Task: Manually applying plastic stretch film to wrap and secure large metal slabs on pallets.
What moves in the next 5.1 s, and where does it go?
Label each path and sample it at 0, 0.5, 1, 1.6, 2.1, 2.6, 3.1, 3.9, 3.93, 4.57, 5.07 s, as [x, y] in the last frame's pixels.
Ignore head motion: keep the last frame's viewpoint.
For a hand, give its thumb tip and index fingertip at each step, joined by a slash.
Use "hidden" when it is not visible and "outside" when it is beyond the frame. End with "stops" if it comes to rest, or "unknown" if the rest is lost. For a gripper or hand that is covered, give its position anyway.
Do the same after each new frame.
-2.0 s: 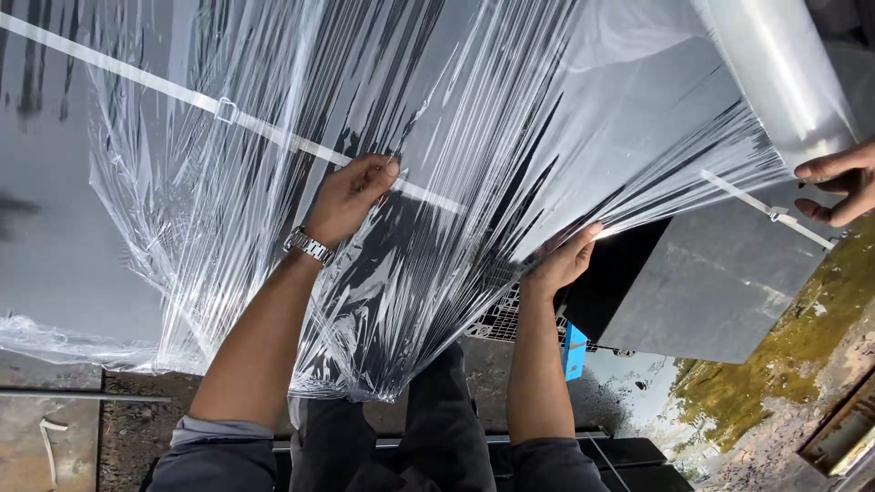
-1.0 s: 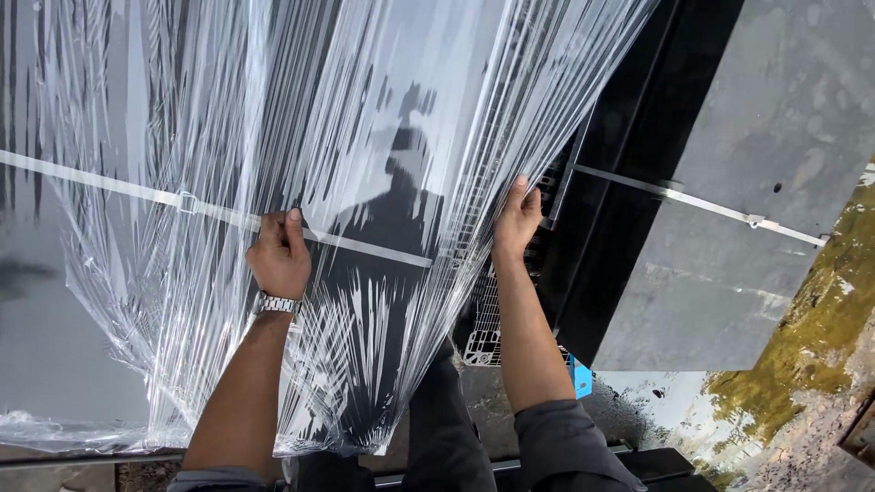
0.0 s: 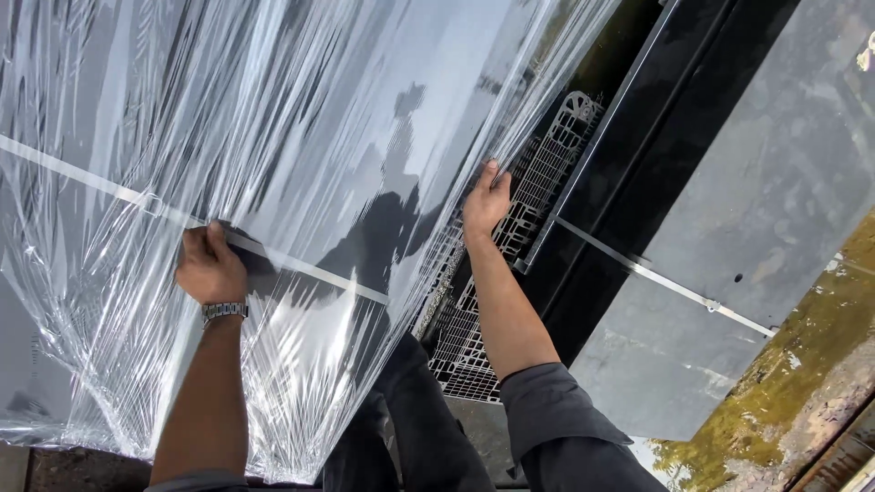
left hand: [215, 222]/[215, 235] [214, 231]/[215, 243] [235, 241]/[227, 252] outside outside outside outside outside outside outside unknown
right hand: [491, 163]/[488, 176] [530, 131]/[523, 142] [581, 8]/[590, 9] outside outside outside outside outside outside [206, 374]/[178, 332] [209, 419]/[203, 376]

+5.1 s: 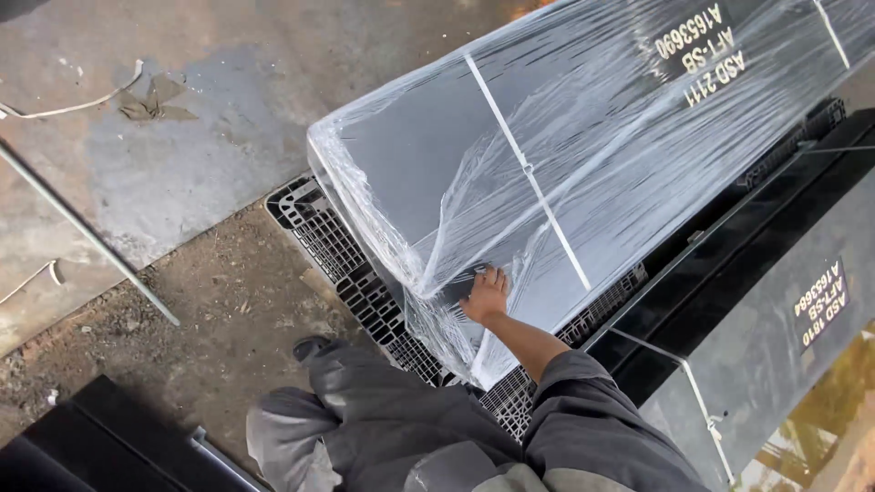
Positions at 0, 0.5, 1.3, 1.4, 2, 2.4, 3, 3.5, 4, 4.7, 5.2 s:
roll of clear stretch film: hidden hidden [618, 154] [607, 162] [486, 238] [388, 278] [355, 306] [283, 246] [280, 240] [303, 265] [365, 362]
right hand: [463, 308]/[483, 277] [451, 178]/[456, 187] [717, 243]/[705, 237] [706, 247]/[697, 267] [594, 322]/[580, 330] [487, 362]/[481, 366] [450, 381]/[445, 386] [387, 338]/[380, 337] [360, 322]/[359, 327] [380, 333]/[378, 338] [410, 395]/[429, 392]

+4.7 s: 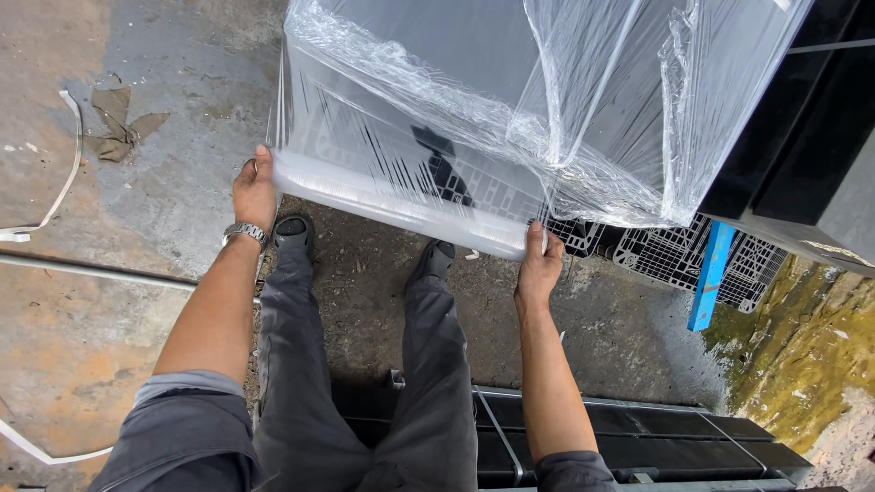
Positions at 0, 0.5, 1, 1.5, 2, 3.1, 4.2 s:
roll of clear stretch film: [402, 205] [526, 262] [658, 277] [693, 234] [608, 282] [752, 177] [675, 109]
left hand: [266, 151]/[275, 166] [395, 245]/[408, 246] [526, 291]/[543, 289] [576, 293]/[588, 288] [482, 303]/[482, 297] [494, 161]/[502, 155] [620, 56]/[559, 39]
right hand: [537, 228]/[530, 232] [619, 278]/[637, 261] [756, 291]/[794, 296] [805, 214]/[836, 198] [727, 288]/[731, 283] [715, 160]/[739, 128] outside

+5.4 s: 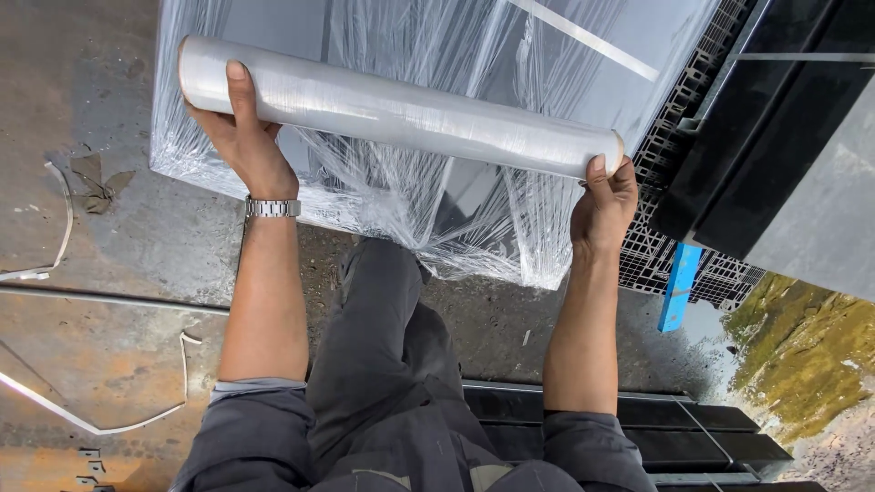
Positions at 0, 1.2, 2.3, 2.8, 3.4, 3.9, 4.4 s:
right hand: [599, 155]/[601, 146] outside outside outside outside outside outside

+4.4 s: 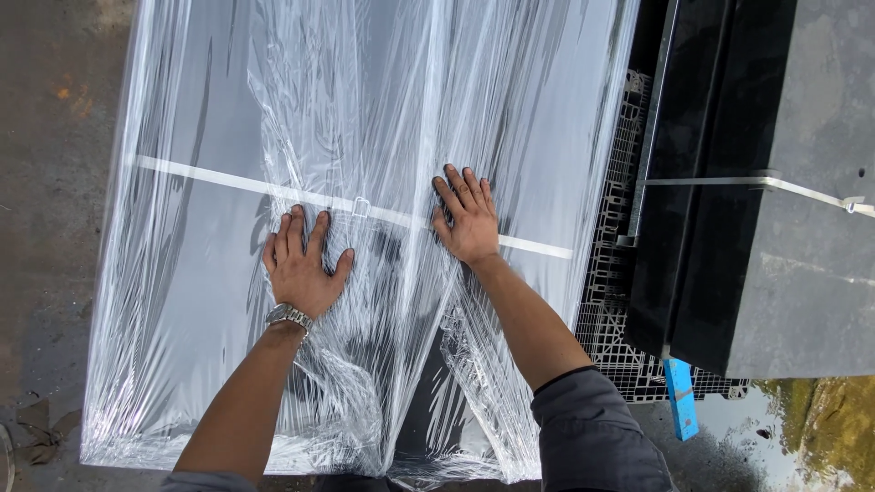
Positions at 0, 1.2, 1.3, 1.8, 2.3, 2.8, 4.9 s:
left hand: [346, 247]/[320, 211] [369, 176]/[355, 137] [366, 210]/[362, 172] [368, 473]/[364, 432] [404, 442]/[381, 403] outside outside
right hand: [435, 205]/[435, 176] [500, 129]/[529, 103] [487, 169]/[512, 139] outside/[472, 482] outside outside [833, 247]/[814, 259]

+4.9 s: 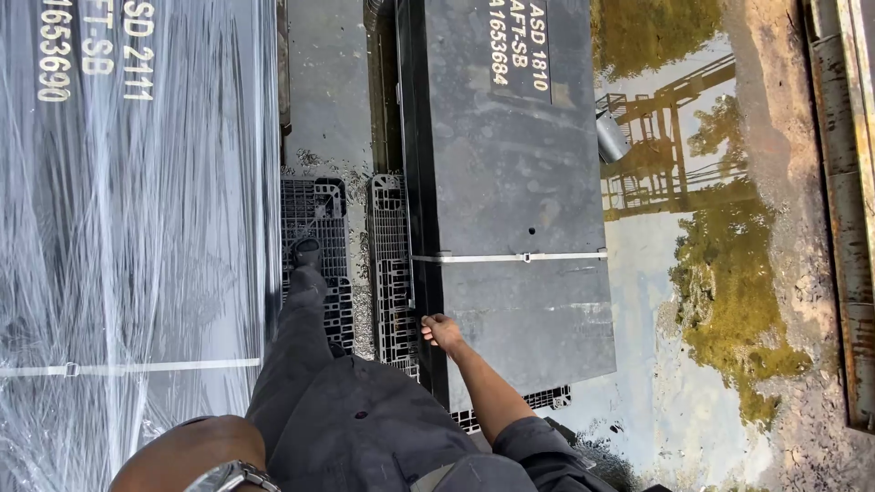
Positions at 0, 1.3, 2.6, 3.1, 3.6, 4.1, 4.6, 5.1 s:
right hand: [426, 318]/[425, 325] [440, 18]/[450, 5] [426, 3]/outside [426, 2]/outside [427, 4]/outside [427, 5]/outside [426, 1]/outside outside

